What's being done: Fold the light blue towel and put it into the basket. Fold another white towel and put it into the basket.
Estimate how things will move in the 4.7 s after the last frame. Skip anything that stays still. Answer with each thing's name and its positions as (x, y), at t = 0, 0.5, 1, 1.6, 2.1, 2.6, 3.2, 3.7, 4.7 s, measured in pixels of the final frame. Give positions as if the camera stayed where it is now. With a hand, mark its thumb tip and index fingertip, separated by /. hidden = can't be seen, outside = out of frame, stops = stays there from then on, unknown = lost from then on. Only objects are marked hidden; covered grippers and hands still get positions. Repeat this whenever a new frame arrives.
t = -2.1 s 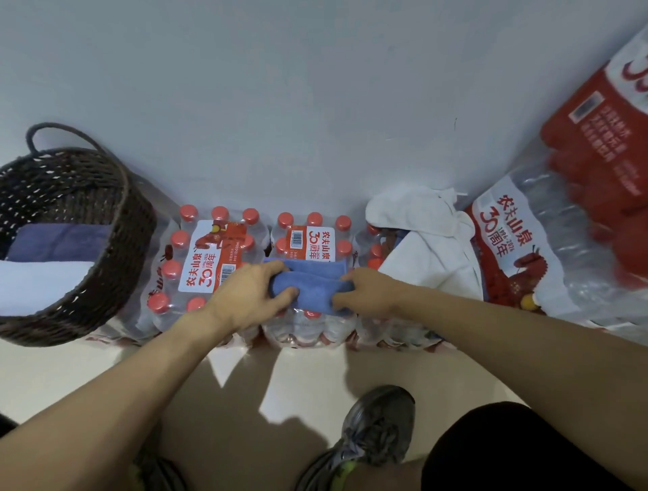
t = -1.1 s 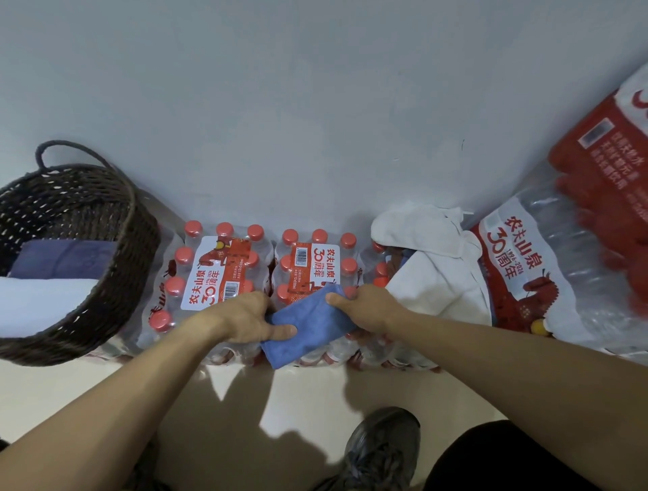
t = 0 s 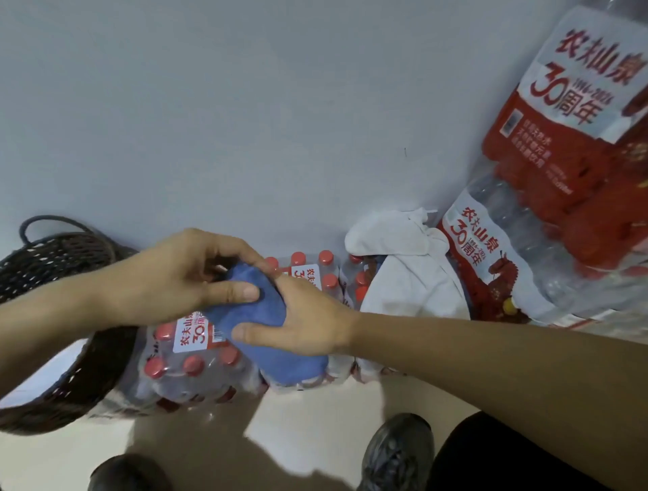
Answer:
light blue towel: (268, 324) (225, 324) (103, 266) (85, 281) (99, 279) (102, 279) (65, 284) stops
white towel: (408, 263) (408, 263) (408, 263) (408, 263) (408, 263) (408, 263) (408, 263) (412, 271) (301, 249)
left hand: (261, 289)/(272, 276) (195, 257)/(191, 265) (17, 213)/(23, 239) outside (47, 307)/(52, 276) (34, 269)/(43, 266) (300, 260)/(300, 267) (415, 277)/(405, 247) (279, 174)/(286, 183)
right hand: (232, 328)/(236, 272) (170, 282)/(175, 294) (54, 266)/(79, 269) (55, 283)/(74, 276) (77, 284)/(59, 258) (96, 259)/(87, 246) (395, 265)/(404, 241) (431, 245)/(427, 248) (289, 196)/(289, 200)

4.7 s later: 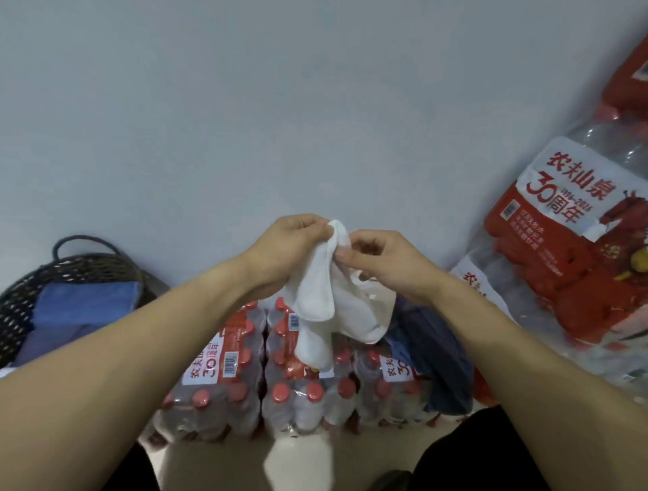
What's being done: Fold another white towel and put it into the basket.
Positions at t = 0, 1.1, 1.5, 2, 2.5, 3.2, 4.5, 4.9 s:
white towel: (332, 296) (199, 308) (231, 307) (237, 321) (211, 341) (214, 342) (215, 331) (241, 339)
left hand: (329, 232)/(336, 241) (152, 243)/(157, 259) (175, 237)/(152, 262) (159, 262)/(155, 266) (196, 241)/(196, 256) (220, 249)/(224, 231) (204, 239)/(227, 268) (216, 247)/(228, 274)
right hand: (335, 251)/(331, 253) (233, 282)/(263, 290) (288, 284)/(327, 302) (261, 304)/(284, 307) (192, 322)/(190, 320) (243, 293)/(247, 285) (233, 283)/(246, 278) (303, 344)/(292, 339)

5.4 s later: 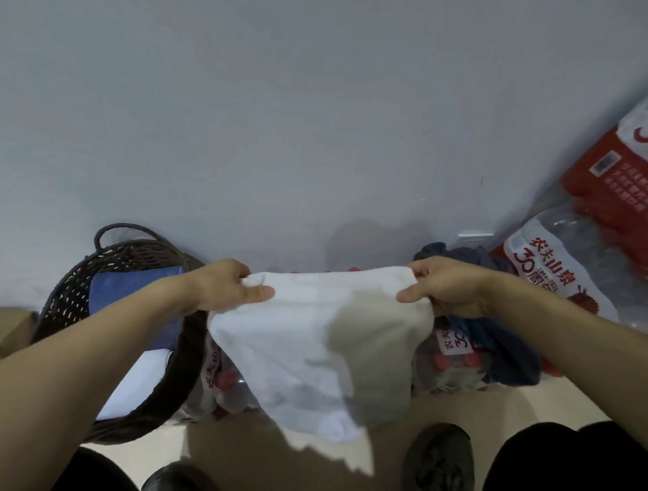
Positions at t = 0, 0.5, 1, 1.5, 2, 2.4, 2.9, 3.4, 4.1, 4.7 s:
left hand: (273, 289)/(250, 297) (247, 294)/(260, 277) (261, 284)/(265, 274) (256, 272)/(250, 265) (250, 304)/(245, 311) (270, 397)/(254, 412) (256, 392)/(250, 410) (268, 384)/(261, 410) (300, 372)/(298, 381) (303, 365)/(296, 367)
right hand: (398, 301)/(386, 290) (374, 297)/(368, 281) (371, 289)/(372, 283) (376, 286)/(371, 269) (384, 287)/(390, 268) (392, 336)/(401, 335) (391, 375)/(395, 377) (375, 358)/(377, 356) (298, 393)/(306, 382) (319, 358)/(316, 369)

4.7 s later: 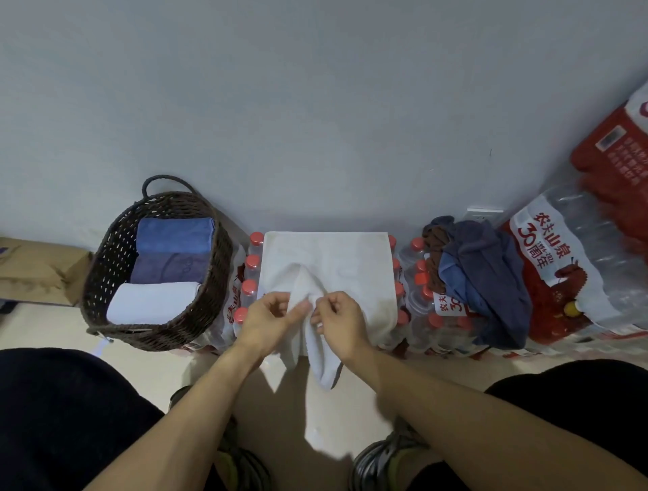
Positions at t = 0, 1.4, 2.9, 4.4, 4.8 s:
left hand: (307, 303)/(301, 304) (328, 297)/(321, 280) (286, 227)/(275, 255) (269, 235)/(269, 235) (266, 239)/(273, 231)
right hand: (322, 301)/(318, 309) (330, 267)/(329, 262) (397, 314)/(384, 306) (379, 244)/(383, 244) (375, 241)/(380, 236)

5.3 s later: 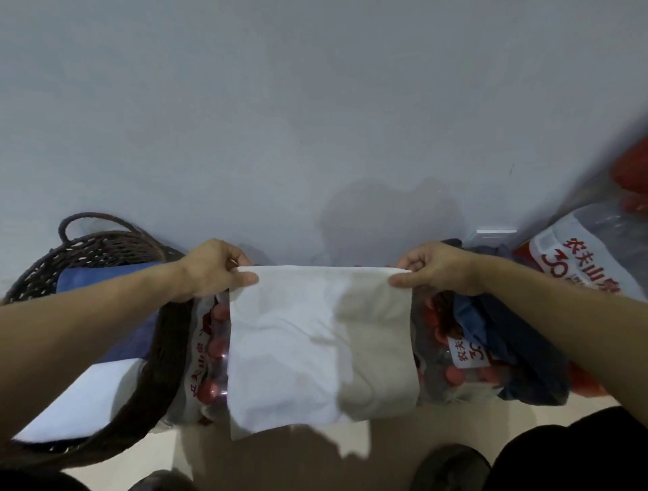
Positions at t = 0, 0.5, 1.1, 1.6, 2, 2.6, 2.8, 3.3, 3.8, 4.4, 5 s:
white towel: (323, 346) (325, 352) (323, 344) (323, 347) (323, 351) (323, 351) (328, 350) (325, 342) (325, 340) (316, 333) (317, 334)
left hand: (257, 278)/(246, 279) (251, 294)/(257, 287) (258, 269)/(249, 279) (256, 383)/(233, 381) (255, 425)/(244, 447) (225, 443)/(214, 448) (256, 334)/(255, 340) (280, 304)/(274, 275) (278, 302)/(270, 274) (379, 306)/(376, 275) (380, 307)/(376, 275)
right hand: (391, 283)/(395, 285) (409, 294)/(406, 289) (396, 265)/(400, 273) (283, 286)/(270, 283) (269, 295)/(247, 275) (279, 295)/(254, 270) (310, 271)/(290, 251) (383, 289)/(401, 293) (383, 277)/(394, 282) (388, 327)/(388, 325) (398, 378)/(411, 385)

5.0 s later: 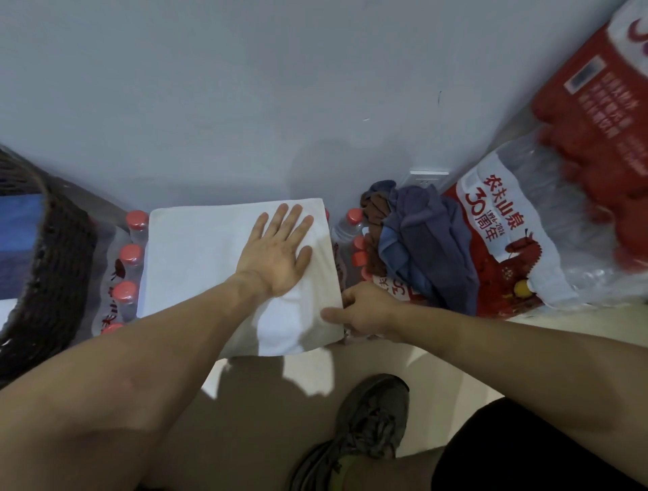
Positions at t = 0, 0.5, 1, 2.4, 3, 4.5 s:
white towel: (239, 273) (248, 279) (245, 283) (237, 285) (248, 310) (245, 299)
left hand: (307, 247)/(306, 215) (221, 290)/(220, 281) (186, 351)/(165, 362) (132, 326)/(128, 356) (149, 338)/(153, 346) (146, 276)/(142, 295)
right hand: (319, 314)/(332, 320) (321, 326)/(335, 323) (327, 306)/(334, 317) (348, 328)/(349, 321) (367, 371)/(365, 353) (337, 268)/(344, 270)

